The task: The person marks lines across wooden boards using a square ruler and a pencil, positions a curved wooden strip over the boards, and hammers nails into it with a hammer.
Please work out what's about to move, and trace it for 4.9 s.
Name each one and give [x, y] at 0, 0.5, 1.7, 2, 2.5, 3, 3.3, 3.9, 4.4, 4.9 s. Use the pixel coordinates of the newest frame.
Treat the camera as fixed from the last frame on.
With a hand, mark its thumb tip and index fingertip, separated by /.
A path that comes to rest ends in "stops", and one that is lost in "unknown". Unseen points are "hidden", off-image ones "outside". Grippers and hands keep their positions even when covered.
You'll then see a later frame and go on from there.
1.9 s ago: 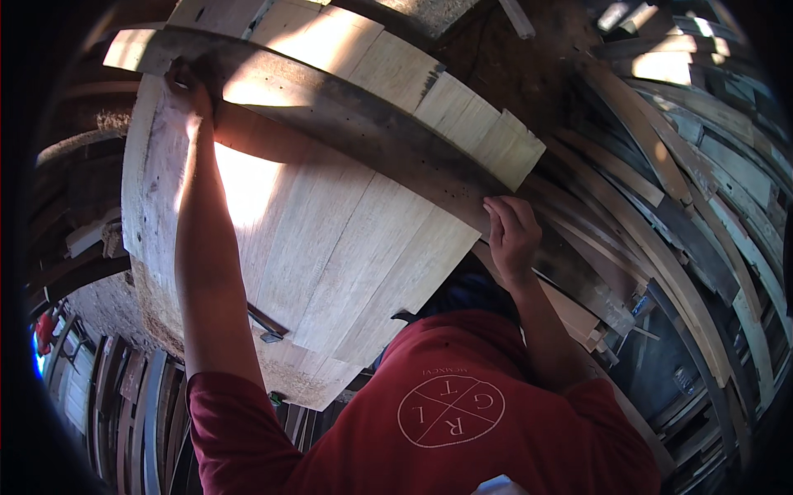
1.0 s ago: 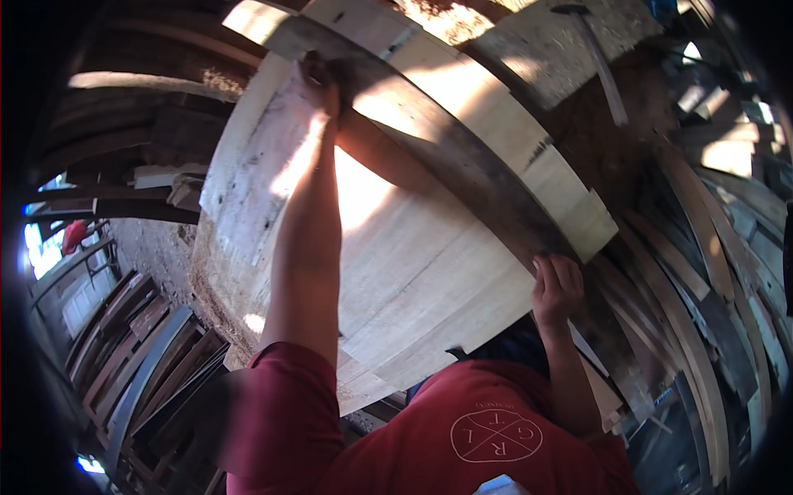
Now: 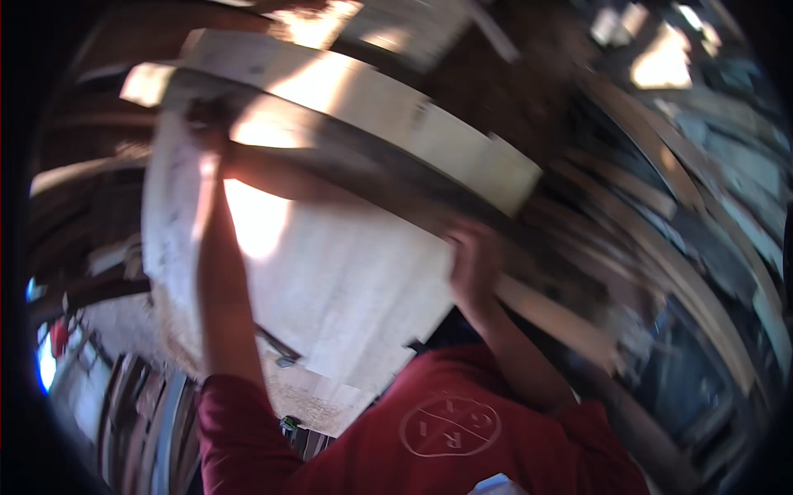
curved dark wooden strip: [378, 176] [366, 157] [376, 166] [378, 166] [434, 202] [397, 187] [386, 181] [379, 187] [381, 181] [374, 175]
left hand: [210, 103]/[207, 102] [219, 105]/[209, 100] [229, 110]/[224, 103] [232, 109]/[231, 106] [228, 110]/[231, 98] [239, 120]/[239, 111] [243, 125]/[241, 125] [236, 124]/[235, 124] [214, 129]/[210, 132] [194, 117]/[191, 119]
right hand: [458, 239]/[460, 233] [562, 234]/[564, 232] [570, 241]/[572, 238] [573, 246]/[575, 242] [571, 246]/[573, 246] [577, 253]/[578, 251] [577, 255]/[579, 251] [580, 255]/[581, 252] [583, 256]/[584, 251] [581, 257]/[587, 248]

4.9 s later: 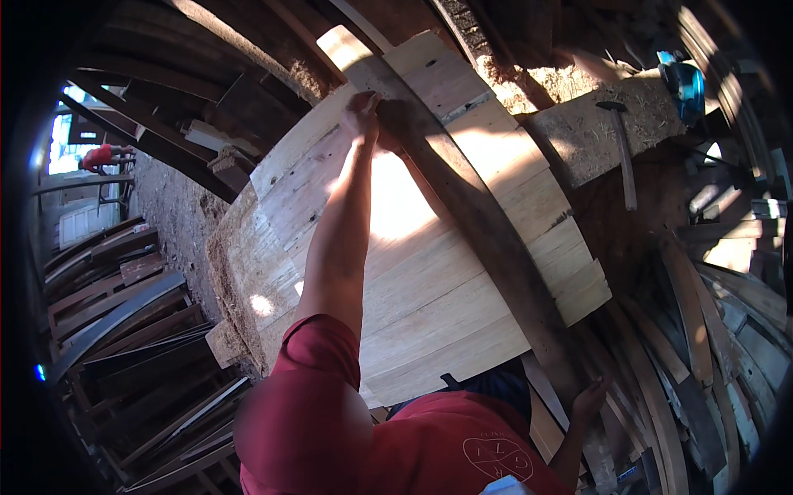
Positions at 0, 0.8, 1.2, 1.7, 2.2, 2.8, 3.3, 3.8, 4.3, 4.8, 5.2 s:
curved dark wooden strip: [493, 235] [493, 235] [494, 237] [501, 236] [500, 224] [504, 221] [484, 228] [496, 231] [516, 254] [511, 253] [509, 250]
left hand: [379, 94]/[374, 93] [381, 89]/[375, 89] [386, 91]/[379, 91] [395, 93]/[391, 93] [400, 84]/[394, 84] [412, 84]/[393, 73] [389, 94]/[376, 84] [397, 95]/[387, 78] [386, 83]/[376, 66] stops
right hand: [599, 378]/[606, 374] [599, 380]/[604, 378] [600, 380]/[604, 378] [602, 382]/[606, 380] [607, 375]/[610, 373] [607, 373]/[609, 371] [598, 375]/[598, 374] [602, 373]/[603, 371] [581, 335]/[583, 333] [548, 310]/[550, 310] [544, 308]/[547, 308]

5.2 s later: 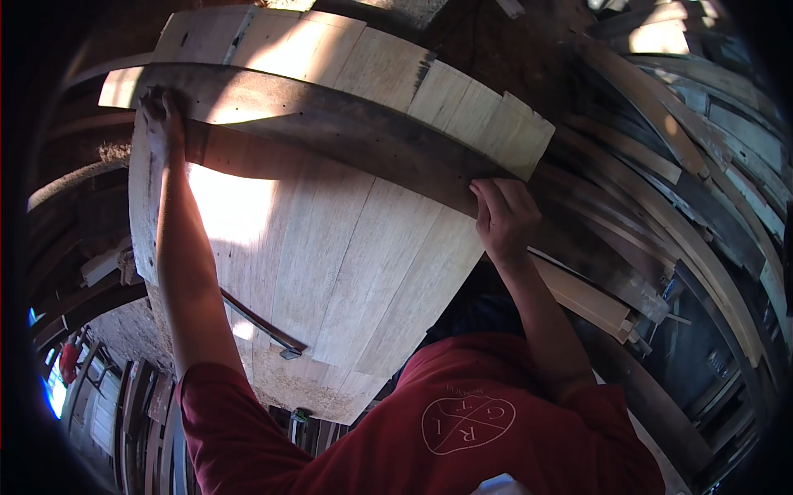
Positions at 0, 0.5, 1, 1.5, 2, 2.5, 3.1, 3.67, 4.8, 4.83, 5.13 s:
curved dark wooden strip: [390, 146] [367, 133] [336, 129] [323, 126] [368, 159] [325, 125] [316, 112] [318, 113] [341, 122] [343, 122] [345, 127]
hammer with wooden handle: [507, 5] [507, 5] outside outside [460, 12] [271, 18] [165, 69] [165, 72] [448, 6] [461, 10] [480, 26]
left hand: [167, 91]/[152, 88] [169, 92]/[152, 88] [176, 96]/[159, 94] [177, 95]/[156, 95] [163, 101]/[147, 97] [185, 93]/[153, 100] [190, 87]/[155, 94] stops
right hand: [476, 187]/[479, 186] [474, 183]/[484, 163] outside [431, 22]/[433, 20] [470, 81]/[479, 81] [337, 65]/[323, 21] [211, 67]/[179, 54] [214, 73]/[179, 59] [453, 72]/[471, 62] [466, 79]/[484, 67] [489, 93]/[508, 79]

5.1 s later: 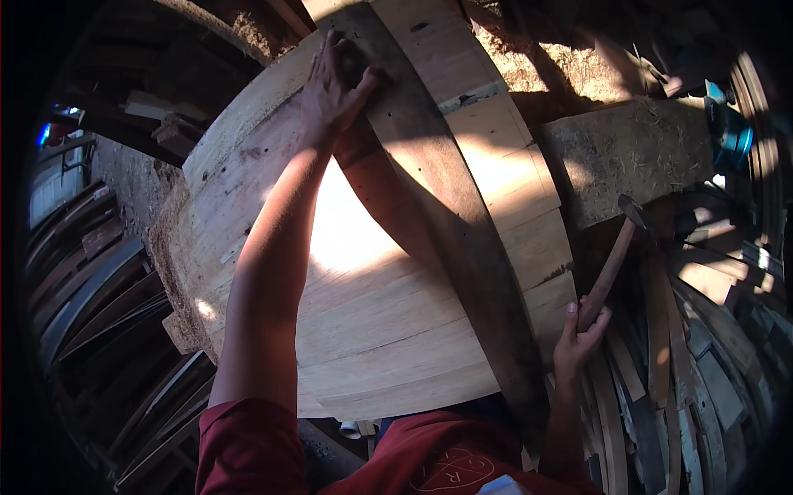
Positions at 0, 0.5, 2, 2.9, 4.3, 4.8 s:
curved dark wooden strip: [468, 244] [467, 242] [488, 303] [486, 307] [450, 289] [459, 292]
hammer with wooden handle: [612, 264] [592, 228] [577, 357] [575, 354] [541, 378] [552, 377]
left hand: [378, 72]/[339, 36] [377, 70]/[334, 33] [347, 55]/[341, 45] [355, 53]/[347, 41] stops
right hand: [574, 305]/[591, 300] [559, 278]/[578, 272] [542, 382]/[554, 382] [534, 381]/[547, 378] [541, 421]/[547, 407] [545, 419]/[550, 403]

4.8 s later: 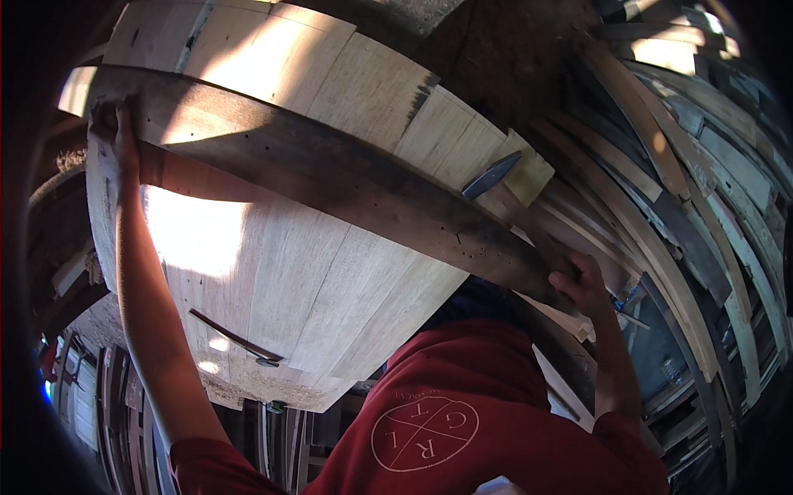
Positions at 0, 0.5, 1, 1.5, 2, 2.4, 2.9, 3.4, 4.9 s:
curved dark wooden strip: [375, 192] [304, 153] [278, 144] [264, 137] [254, 134] [267, 139] stops
hammer with wooden handle: [527, 223] [425, 79] [292, 7] [201, 15] [115, 86] hidden [148, 43] [152, 50] [115, 93]
left hand: [122, 105]/[116, 101] [136, 103]/[107, 111] [138, 99]/[99, 111] [138, 102]/[94, 117] [139, 98]/[95, 110] [139, 101]/[96, 113] [138, 101]/[95, 113] [137, 100]/[94, 112] [138, 97]/[105, 108]
right hand: [546, 277]/[544, 254] [463, 157]/[463, 113] [330, 68]/[335, 30] [245, 58]/[232, 8] [168, 78]/[128, 70] [158, 43]/[133, 20] [183, 58]/[169, 31] [179, 63]/[180, 40] [173, 82]/[128, 85]

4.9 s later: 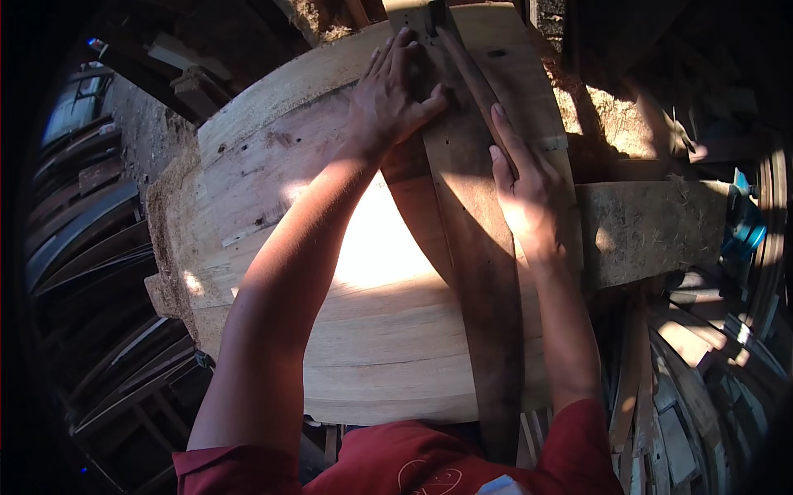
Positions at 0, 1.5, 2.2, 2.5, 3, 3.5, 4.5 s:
curved dark wooden strip: [483, 251] [494, 342] [490, 355] [491, 358] [494, 359] stops
hammer with wooden handle: [471, 80] [596, 403] [550, 398] [550, 401] [435, 422] [449, 414] [502, 431]
left hand: [446, 88]/[413, 40] [419, 49]/[396, 9] [461, 356]/[500, 317] stops
right hand: [500, 151]/[497, 110] [540, 420]/[553, 417] [501, 418]/[520, 418] [503, 419]/[518, 419] [447, 446]/[465, 437] [451, 441]/[467, 434] [476, 461]/[498, 454]

